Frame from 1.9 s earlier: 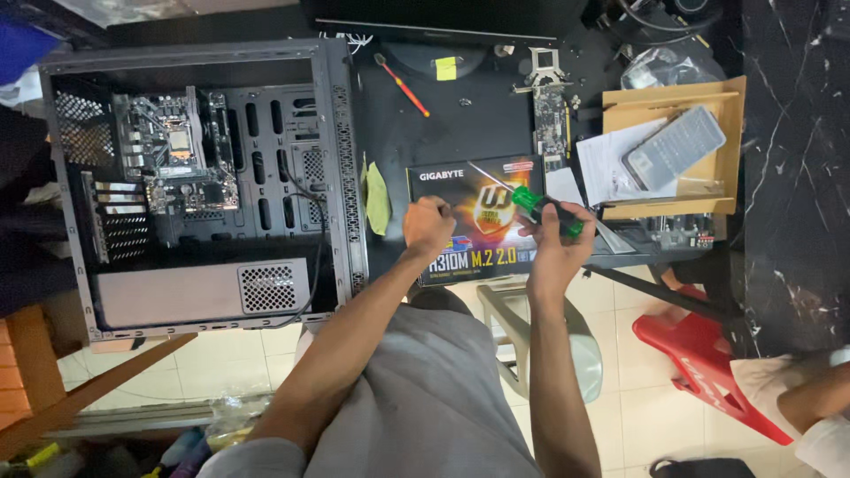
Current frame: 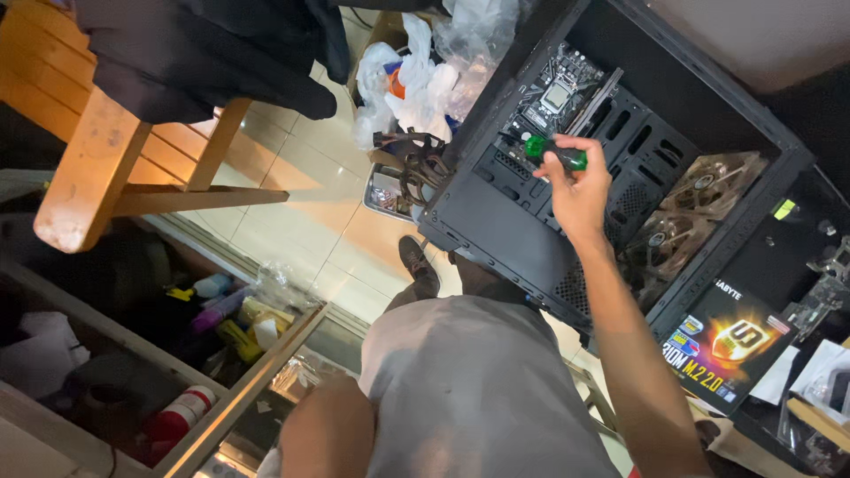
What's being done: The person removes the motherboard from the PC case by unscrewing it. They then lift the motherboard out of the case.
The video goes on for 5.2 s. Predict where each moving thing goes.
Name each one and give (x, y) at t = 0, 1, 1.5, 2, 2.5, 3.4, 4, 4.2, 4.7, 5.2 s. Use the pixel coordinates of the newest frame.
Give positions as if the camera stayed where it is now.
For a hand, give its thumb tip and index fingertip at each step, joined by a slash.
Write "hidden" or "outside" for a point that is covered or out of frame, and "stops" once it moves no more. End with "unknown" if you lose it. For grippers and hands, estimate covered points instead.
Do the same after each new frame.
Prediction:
green-handled screwdriver: (546, 151) (542, 130) (538, 128) (538, 129) (538, 123) (536, 119) (524, 120) stops
right hand: (552, 159)/(561, 151) (543, 146)/(546, 139) (540, 143)/(544, 134) (540, 142)/(544, 131) (542, 137)/(543, 129) (538, 137)/(540, 129) (516, 121)/(527, 101) (519, 116)/(531, 99) (525, 126)/(537, 113) (520, 133)/(531, 123)

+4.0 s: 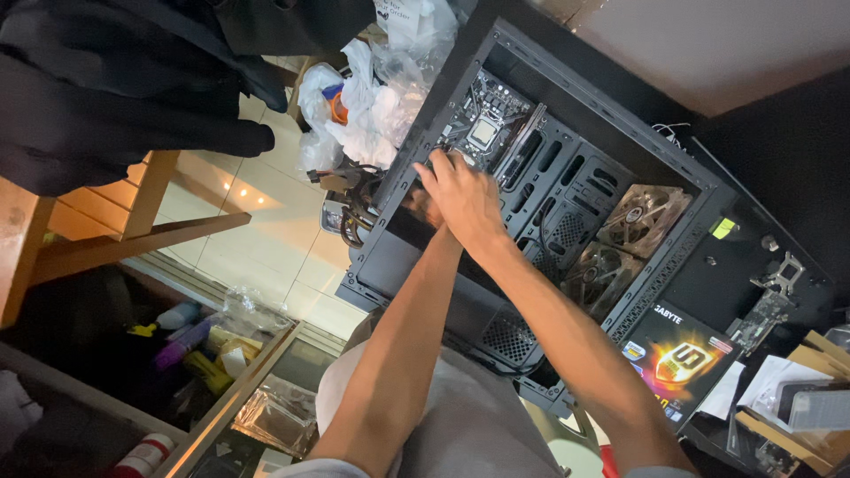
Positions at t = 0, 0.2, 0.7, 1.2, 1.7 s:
left hand: (461, 171)/(452, 172) (427, 190)/(426, 180) (435, 184)/(427, 172) (459, 177)/(441, 176) (439, 183)/(443, 179)
right hand: (423, 176)/(435, 154) (425, 172)/(438, 152) (432, 181)/(445, 166) stops

